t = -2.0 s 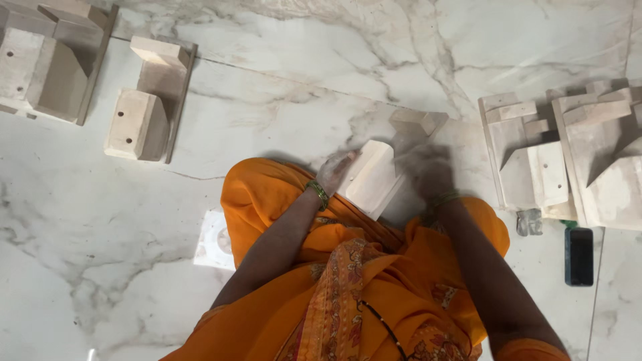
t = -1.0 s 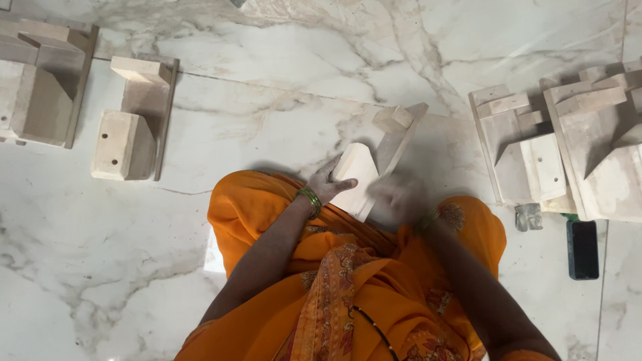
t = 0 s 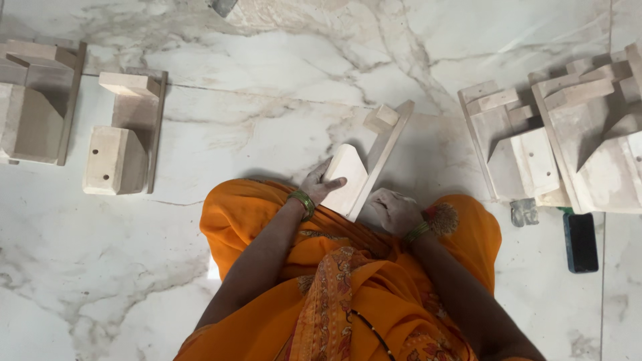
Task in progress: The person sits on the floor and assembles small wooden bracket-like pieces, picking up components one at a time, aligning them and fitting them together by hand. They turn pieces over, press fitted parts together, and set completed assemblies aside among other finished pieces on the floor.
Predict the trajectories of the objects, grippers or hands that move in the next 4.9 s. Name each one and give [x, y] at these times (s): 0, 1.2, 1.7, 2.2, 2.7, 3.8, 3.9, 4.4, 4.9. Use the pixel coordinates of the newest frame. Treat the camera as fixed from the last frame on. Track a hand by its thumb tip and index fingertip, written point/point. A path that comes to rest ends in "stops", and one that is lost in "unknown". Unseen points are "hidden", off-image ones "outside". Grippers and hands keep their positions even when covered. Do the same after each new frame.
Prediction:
left hand: [347, 180]/[333, 158] [339, 180]/[336, 133] stops
right hand: [373, 201]/[373, 200] [391, 143]/[391, 139] [394, 156]/[389, 153] [388, 164]/[382, 163] [381, 162]/[375, 161] [366, 144]/[363, 138] [368, 154]/[365, 146] [383, 141]/[382, 138] [380, 169]/[372, 169]

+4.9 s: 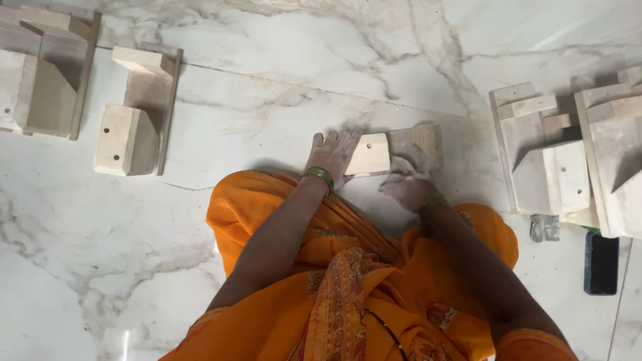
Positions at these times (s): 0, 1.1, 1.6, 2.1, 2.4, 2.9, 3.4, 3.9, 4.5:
pale wooden bracket: [380, 152] [367, 167] [354, 169] [353, 167] stops
left hand: [351, 179]/[357, 128] [324, 169]/[351, 134] [341, 181]/[356, 159] [324, 180]/[353, 160] [324, 177]/[354, 156] [331, 175]/[356, 153] [337, 175]/[357, 154] [327, 176]/[356, 154] [335, 173]/[355, 154]
right hand: [397, 172]/[388, 171] [424, 190]/[424, 185] [405, 174]/[402, 170] [406, 173]/[403, 170] [414, 183]/[411, 182] [408, 195]/[405, 195] [409, 185]/[409, 186] [414, 194]/[409, 191] [402, 177]/[398, 174]

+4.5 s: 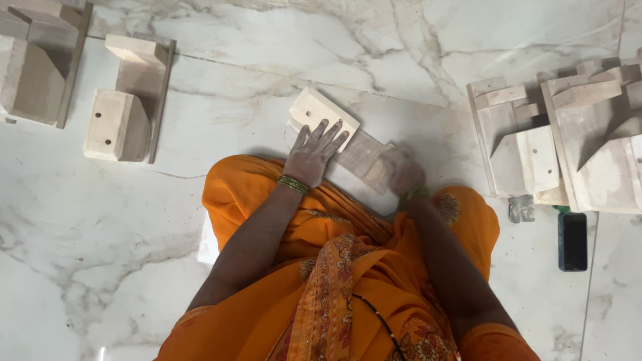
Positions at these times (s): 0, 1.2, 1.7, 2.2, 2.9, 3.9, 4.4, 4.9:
pale wooden bracket: [346, 139] [346, 139] [351, 138] [349, 138] [349, 139] [370, 122] [363, 116] [368, 113]
left hand: [329, 150]/[348, 131] [334, 150]/[348, 130] [368, 187]/[381, 171] [359, 193]/[379, 175] [356, 192]/[379, 176] [360, 174]/[379, 150] [354, 164]/[316, 132] [377, 158]/[332, 142]
right hand: [392, 156]/[387, 154] [382, 188]/[378, 188] [411, 162]/[409, 161] [396, 172]/[400, 178] [394, 165]/[397, 173] [419, 165]/[414, 166] [403, 168]/[400, 171] [406, 166]/[402, 168]

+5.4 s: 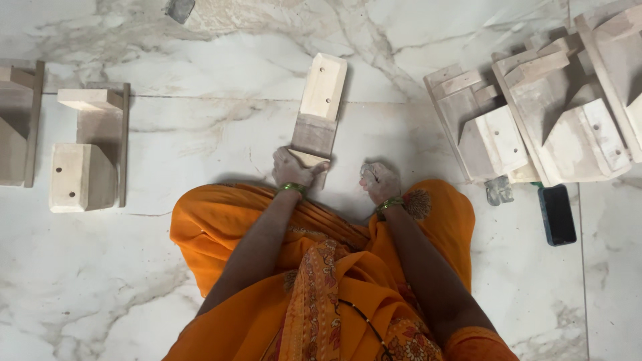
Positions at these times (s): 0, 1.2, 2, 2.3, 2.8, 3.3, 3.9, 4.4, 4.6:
pale wooden bracket: [318, 120] [349, 127] [330, 145] [327, 147] [322, 144] stops
left hand: [332, 165]/[289, 151] [316, 178]/[300, 139] [290, 197]/[276, 161] [276, 182]/[276, 161] [258, 185]/[266, 170] [258, 187]/[269, 163] [261, 184]/[268, 164] stops
right hand: [367, 170]/[364, 172] [350, 168]/[345, 165] [317, 188]/[315, 183] [315, 189]/[317, 188] [308, 174]/[301, 166] [306, 177]/[303, 171] [310, 173]/[306, 167] [309, 173]/[307, 167] [313, 174]/[311, 171]

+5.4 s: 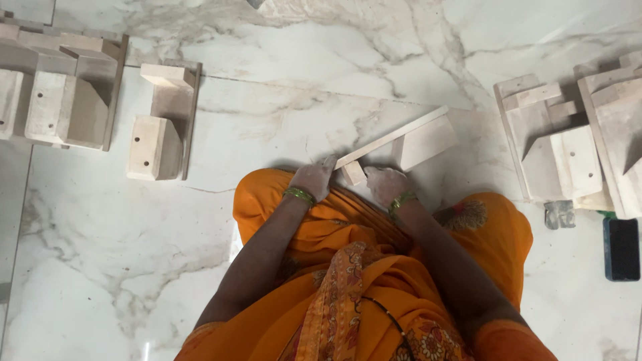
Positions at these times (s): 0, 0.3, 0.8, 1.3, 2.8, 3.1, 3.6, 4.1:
pale wooden bracket: [395, 143] [394, 144] [395, 149] [393, 149] [396, 170] [390, 169] stops
right hand: [371, 180]/[370, 176] [369, 181]/[369, 173] [367, 187]/[370, 188] [370, 187]/[369, 187] [455, 156]/[457, 158] [441, 161]/[451, 168] [433, 165]/[432, 160] [421, 171]/[419, 168]

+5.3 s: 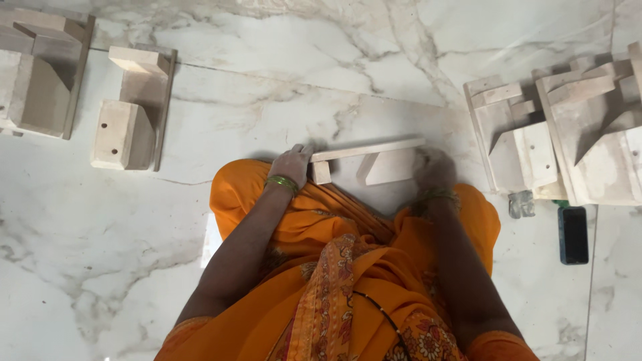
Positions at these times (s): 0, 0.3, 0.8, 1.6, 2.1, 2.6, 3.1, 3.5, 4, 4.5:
pale wooden bracket: [369, 160] [371, 157] [371, 164] [372, 148] [359, 138] [350, 130] [342, 128] [348, 123] [357, 116] [358, 117]
left hand: [301, 162]/[312, 148] [302, 165]/[311, 150] [328, 195]/[336, 142] [349, 142]/[338, 140] [322, 131]/[303, 116] [308, 116]/[289, 96] [339, 153]/[328, 126] [337, 167]/[329, 144] [333, 165]/[320, 132] [329, 164]/[320, 135]
right hand: [417, 154]/[414, 153] [359, 170]/[354, 172] [422, 163]/[422, 162] [448, 162]/[445, 161] [428, 166]/[428, 164] [410, 172]/[409, 172] [486, 179]/[478, 180] [435, 116]/[433, 114] [372, 113]/[377, 108] [374, 115]/[378, 112]

